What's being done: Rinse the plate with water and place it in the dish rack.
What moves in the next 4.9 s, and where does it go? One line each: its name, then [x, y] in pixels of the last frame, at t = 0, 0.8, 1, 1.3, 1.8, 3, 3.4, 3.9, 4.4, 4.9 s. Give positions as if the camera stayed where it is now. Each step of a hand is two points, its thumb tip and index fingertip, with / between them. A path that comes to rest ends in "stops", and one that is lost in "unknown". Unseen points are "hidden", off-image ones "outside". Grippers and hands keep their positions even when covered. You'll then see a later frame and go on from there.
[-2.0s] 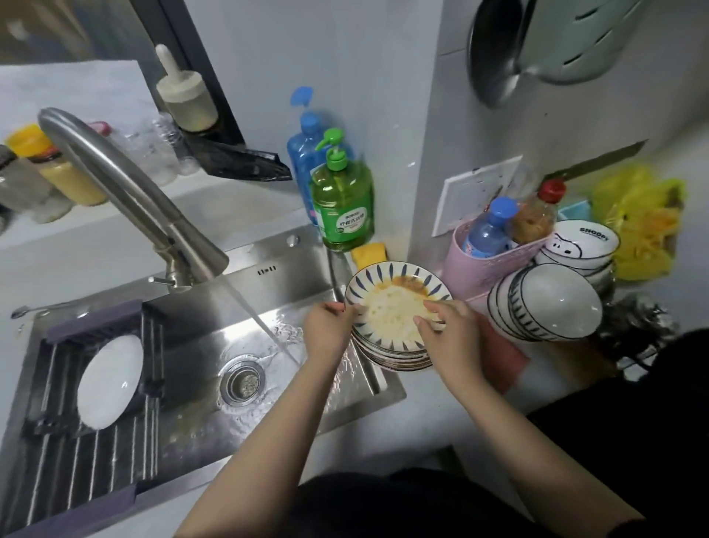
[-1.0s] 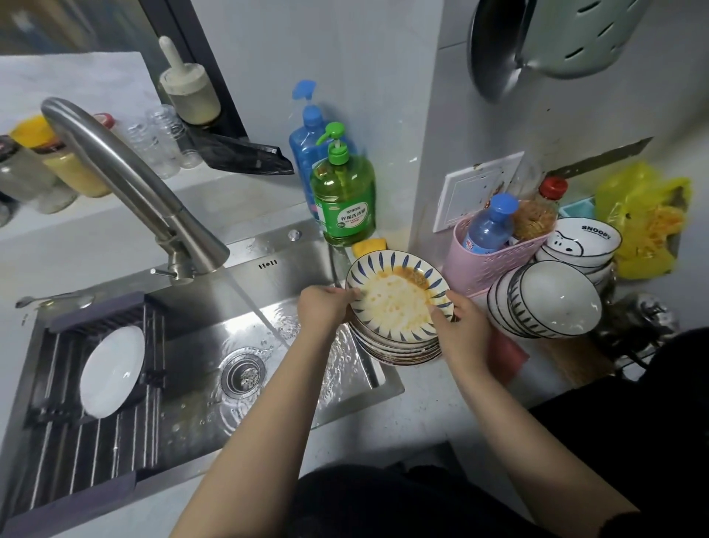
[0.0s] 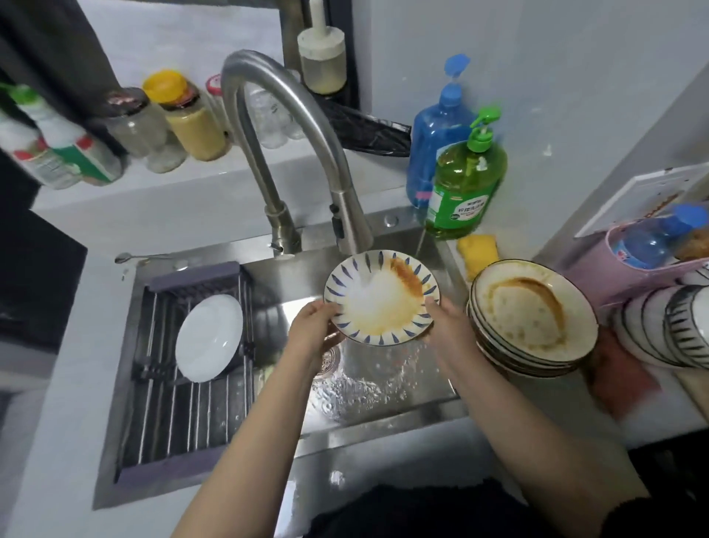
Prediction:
white plate with blue-striped rim: [381, 297] [356, 298] [351, 313] [351, 307] [354, 312] [371, 318] [364, 309] [361, 323] [357, 326] [353, 322]
left hand: [342, 308]/[343, 305] [310, 281]/[331, 293] [311, 292]/[332, 301] [313, 288]/[333, 295] [313, 287]/[331, 297] [329, 298]/[354, 314] [336, 285]/[354, 297] [351, 289]/[362, 276] [348, 283]/[357, 279] [335, 288]/[328, 291]
right hand: [427, 298]/[416, 293] [324, 313]/[317, 297] [374, 322]/[370, 311] [350, 336]/[340, 328] [375, 330]/[370, 319] [335, 326]/[332, 314] [365, 332]/[357, 322] [368, 312]/[362, 306] stops

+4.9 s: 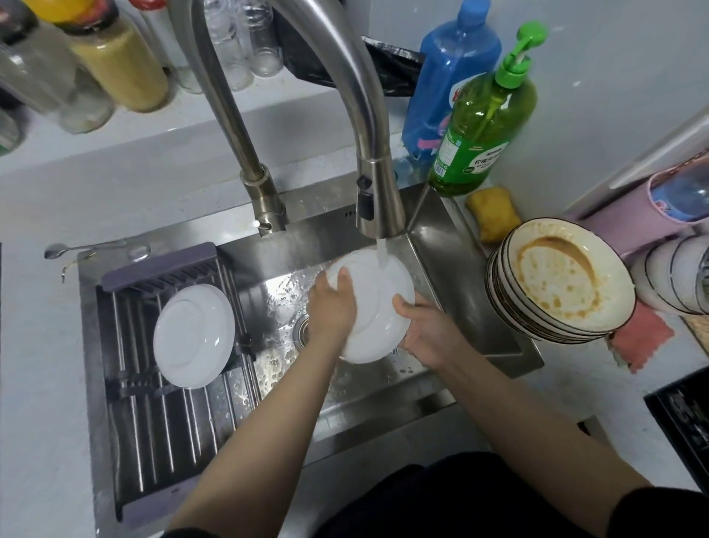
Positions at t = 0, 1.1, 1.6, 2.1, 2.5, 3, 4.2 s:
white plate with blue-striped rim: [368, 305] [337, 296] [254, 318] [192, 339] [196, 334] [178, 345] [190, 340]
left hand: [342, 268]/[330, 270] [327, 295]/[310, 295] [228, 331]/[210, 334] [179, 351]/[167, 359] [189, 361]/[175, 363] [221, 342]/[205, 341] [524, 279]/[507, 284]
right hand: [390, 297]/[378, 286] [366, 283]/[390, 281] [288, 324]/[294, 290] [200, 328]/[208, 298] [203, 325]/[213, 291] [244, 337]/[247, 316] [605, 304]/[614, 286]

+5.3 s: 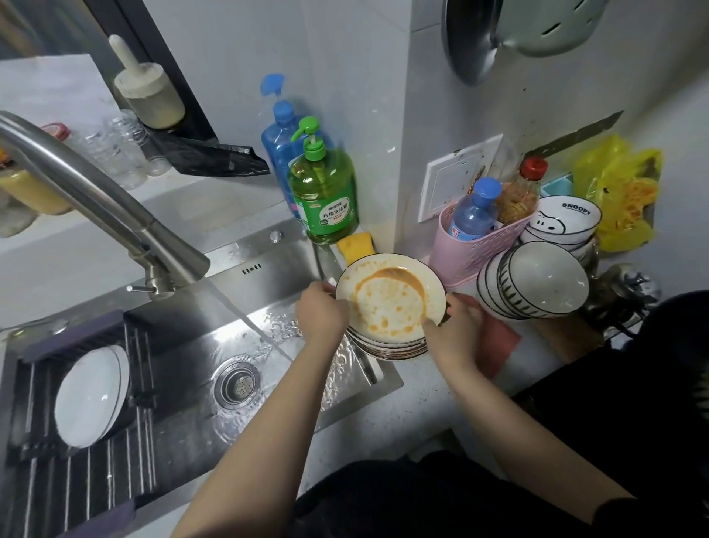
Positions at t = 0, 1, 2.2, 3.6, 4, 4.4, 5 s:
white plate with thin dark rim: [390, 298] [390, 294] [389, 287] [368, 270] [347, 279] [336, 291] [335, 295]
left hand: [338, 303]/[336, 293] [341, 282]/[340, 290] [377, 251]/[367, 246] [360, 264]/[361, 274] [350, 295]/[362, 280] [350, 301]/[357, 271] [350, 302]/[339, 269]
right hand: [428, 323]/[436, 300] [437, 320]/[441, 300] [433, 254]/[440, 248] [337, 289]/[342, 281] [346, 305]/[367, 315] [352, 314]/[367, 326] [333, 317]/[362, 322]

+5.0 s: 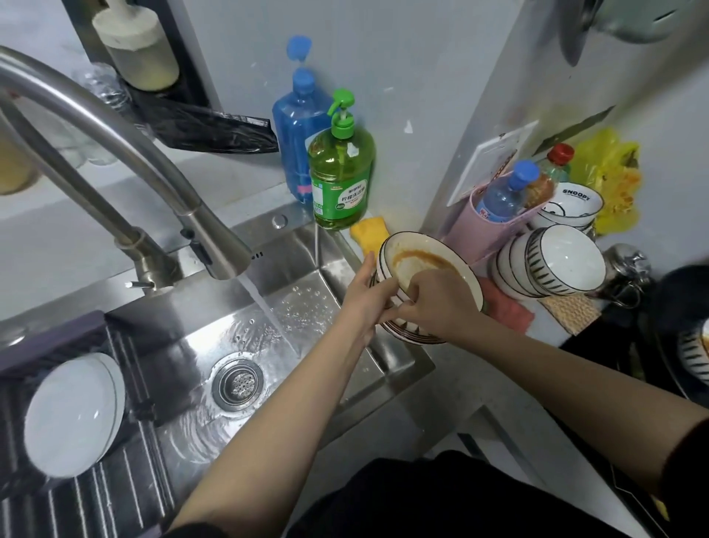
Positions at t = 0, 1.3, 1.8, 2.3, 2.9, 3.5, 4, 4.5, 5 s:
white plate with thin dark rim: [430, 282] [261, 351] [275, 362] [284, 346] [267, 352] [271, 348] [283, 354] [296, 363] [286, 339]
left hand: [394, 289]/[372, 256] [232, 377]/[231, 364] [285, 383]/[273, 370] [304, 375]/[303, 364] [274, 355]/[280, 347] [289, 346]/[291, 339] [292, 354]/[302, 339] [303, 360]/[296, 344] [251, 358]/[240, 328]
right hand: [385, 305]/[419, 308] [305, 347]/[299, 321] [309, 359]/[308, 333] [301, 339]/[309, 326] [272, 366]/[269, 335] [280, 361]/[290, 320] [289, 354]/[296, 326] [320, 357]/[321, 346] [318, 340]/[310, 321]

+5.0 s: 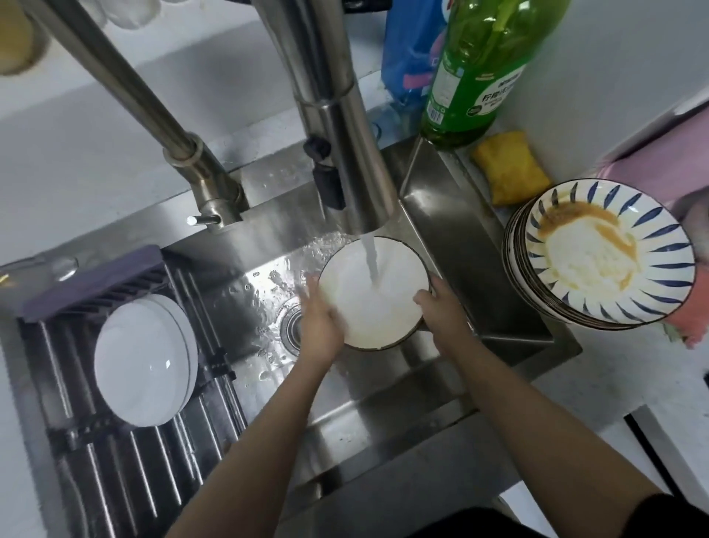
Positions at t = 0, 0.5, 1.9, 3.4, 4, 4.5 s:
white plate with thin dark rim: [374, 293] [362, 316] [365, 288] [334, 285] [359, 307] [334, 323]
left hand: [332, 311]/[316, 274] [316, 310]/[316, 305] [365, 256]/[351, 242] [321, 246]/[303, 250] [367, 308]/[361, 310] [328, 340]/[330, 313]
right hand: [418, 299]/[408, 274] [404, 298]/[403, 272] [362, 322]/[367, 291] [365, 277]/[360, 294] [378, 270]/[394, 258] [368, 285]/[383, 280]

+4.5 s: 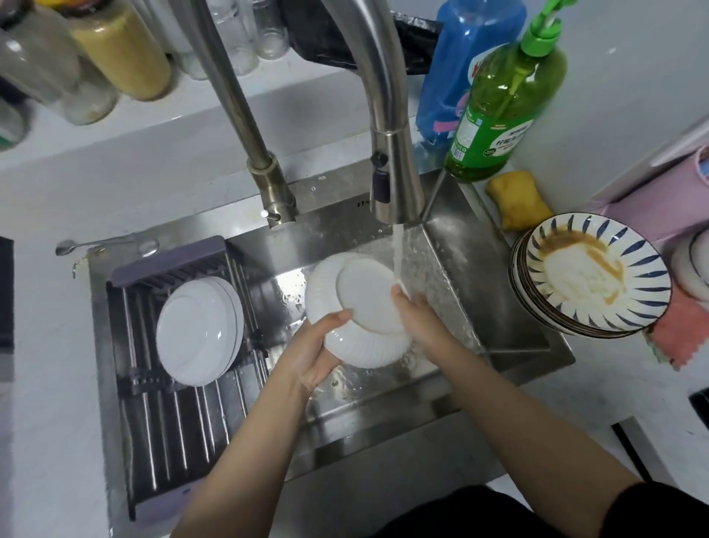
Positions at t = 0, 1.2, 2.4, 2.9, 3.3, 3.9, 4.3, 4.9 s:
white plate with thin dark rim: [360, 310] [185, 331] stops
white plate with blue-striped rim: [598, 272] [598, 272] [598, 272] [609, 276] [610, 272] [541, 246] [408, 274] [371, 269]
left hand: [357, 316]/[358, 300] [175, 343]/[181, 356] [381, 303]/[371, 299] [540, 270]/[527, 268] [539, 280]/[539, 278] [473, 273]/[468, 267] [355, 257]/[379, 265] [316, 236]/[339, 250]
right hand: [391, 283]/[402, 284] [191, 307]/[214, 280] [421, 297]/[414, 281] [625, 288]/[612, 267] [646, 289]/[640, 262] [594, 253]/[603, 209] [445, 264]/[437, 247] [394, 311]/[375, 288]

